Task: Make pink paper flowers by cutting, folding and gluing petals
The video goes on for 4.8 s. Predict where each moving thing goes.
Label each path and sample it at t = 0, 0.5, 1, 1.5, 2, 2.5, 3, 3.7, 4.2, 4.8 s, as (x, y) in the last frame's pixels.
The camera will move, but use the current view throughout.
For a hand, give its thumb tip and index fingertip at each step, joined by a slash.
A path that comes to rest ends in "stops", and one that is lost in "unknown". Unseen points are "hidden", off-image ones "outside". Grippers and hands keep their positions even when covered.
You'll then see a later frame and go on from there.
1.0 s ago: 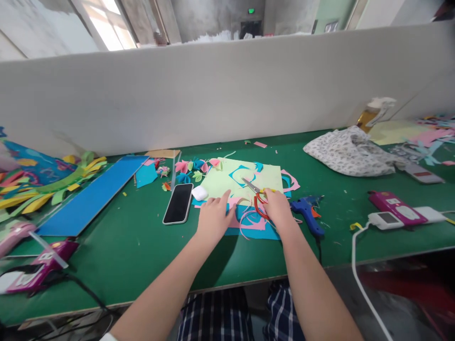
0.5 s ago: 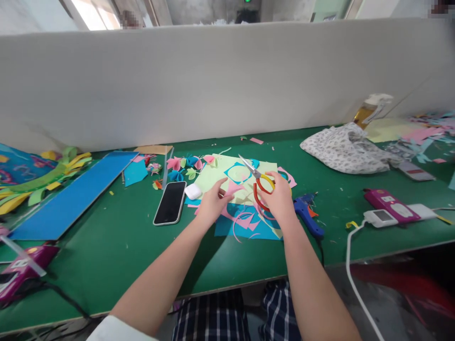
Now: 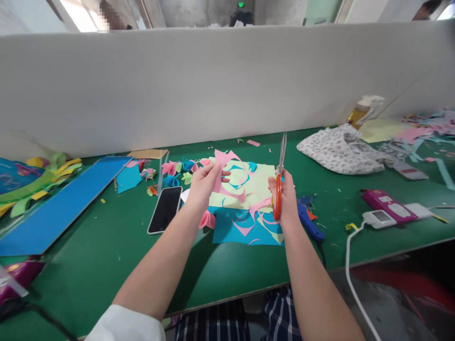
scissors with red and yellow handles: (279, 176) (272, 182) (274, 182) (275, 181) (272, 185) (257, 188) (265, 188) (279, 184) (249, 194) (240, 202)
pink paper scrap with round cutouts: (227, 174) (218, 159) (228, 164) (252, 186) (232, 174) (224, 177) (233, 186) (253, 179) (209, 153) (216, 159)
left hand: (221, 164)/(225, 170) (212, 155)/(214, 157) (217, 158)/(218, 161) (249, 189)/(249, 190) (234, 170)/(234, 172) (225, 166)/(224, 168) (229, 165)/(230, 160) (251, 183)/(250, 193) (213, 159)/(213, 163) (220, 167)/(220, 163)
right hand: (268, 178)/(275, 169) (256, 184)/(261, 175) (256, 184)/(264, 176) (259, 184)/(266, 176) (258, 191)/(267, 178) (240, 195)/(246, 182) (245, 191)/(253, 181) (260, 183)/(270, 178) (230, 208)/(239, 187) (222, 220)/(232, 196)

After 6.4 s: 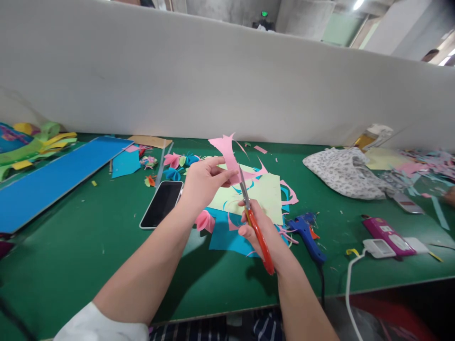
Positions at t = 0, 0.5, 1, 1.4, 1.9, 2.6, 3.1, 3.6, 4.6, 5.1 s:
left hand: (237, 171)/(237, 166) (237, 170)/(236, 165) (237, 169)/(235, 162) (237, 168)/(234, 161) (237, 170)/(235, 161) (230, 160)/(231, 165) (225, 157)/(225, 161) stops

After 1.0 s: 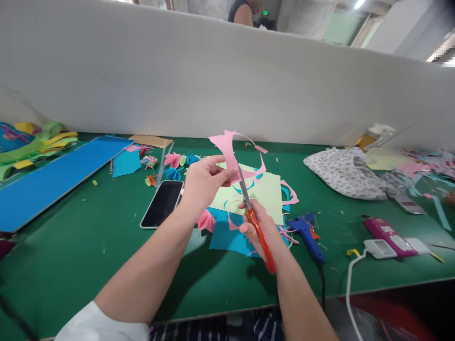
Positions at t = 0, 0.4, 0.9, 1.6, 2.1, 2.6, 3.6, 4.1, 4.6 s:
left hand: (237, 169)/(236, 162) (238, 168)/(234, 161) (237, 169)/(235, 160) (231, 159)/(231, 165) (225, 157)/(225, 161) (227, 157)/(227, 161) stops

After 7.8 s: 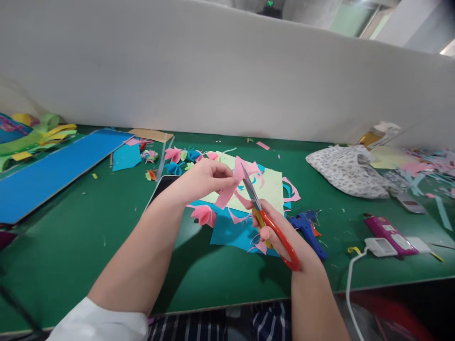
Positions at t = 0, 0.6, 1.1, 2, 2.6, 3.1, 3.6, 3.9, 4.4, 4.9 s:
scissors with red and yellow handles: (260, 210) (260, 215) (258, 218) (262, 213) (284, 207) (263, 213) (305, 213) (305, 216) (324, 219) (374, 256)
pink paper scrap with round cutouts: (242, 177) (242, 184) (241, 189) (244, 201) stops
small pink paper rectangle: hidden hidden hidden (217, 202) (237, 218) (237, 212) (260, 248) (262, 242) (242, 181) (284, 259)
left hand: (240, 180)/(234, 189) (240, 188)/(233, 198) (234, 194)/(225, 201) (233, 192)/(224, 199) (239, 204)/(238, 208) (240, 211)/(238, 217) (264, 249)/(256, 255) (266, 243)/(259, 250) (242, 183)/(242, 188) (291, 260)/(275, 262)
right hand: (261, 230)/(247, 209) (261, 237)/(248, 215) (254, 242)/(249, 223) (249, 228)/(252, 216) (264, 208)/(269, 201) (246, 220)/(252, 208) (304, 213)/(296, 200) (308, 216)/(295, 200) (330, 219)/(316, 200) (377, 263)/(375, 230)

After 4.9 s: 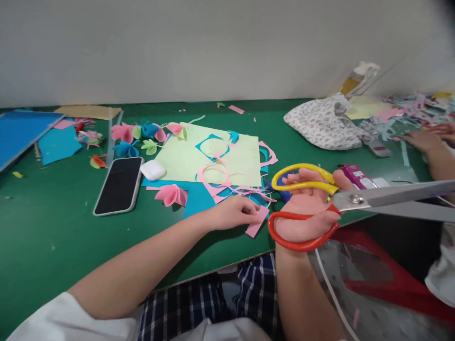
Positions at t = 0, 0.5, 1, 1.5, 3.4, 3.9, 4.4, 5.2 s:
scissors with red and yellow handles: (337, 203) (312, 179) (281, 177) (271, 191) (271, 213) (270, 211) (269, 208) (242, 273)
small pink paper rectangle: (257, 222) (240, 196) (237, 195) (225, 206) hidden hidden hidden (212, 202)
left hand: (263, 222)/(248, 227) (245, 191)/(234, 200) (240, 191)/(238, 197) (229, 203)/(230, 208) unknown
right hand: (339, 209)/(340, 175) (322, 188)/(307, 158) (292, 173)/(267, 157) (257, 210)/(243, 186) (248, 215)/(253, 201) unknown

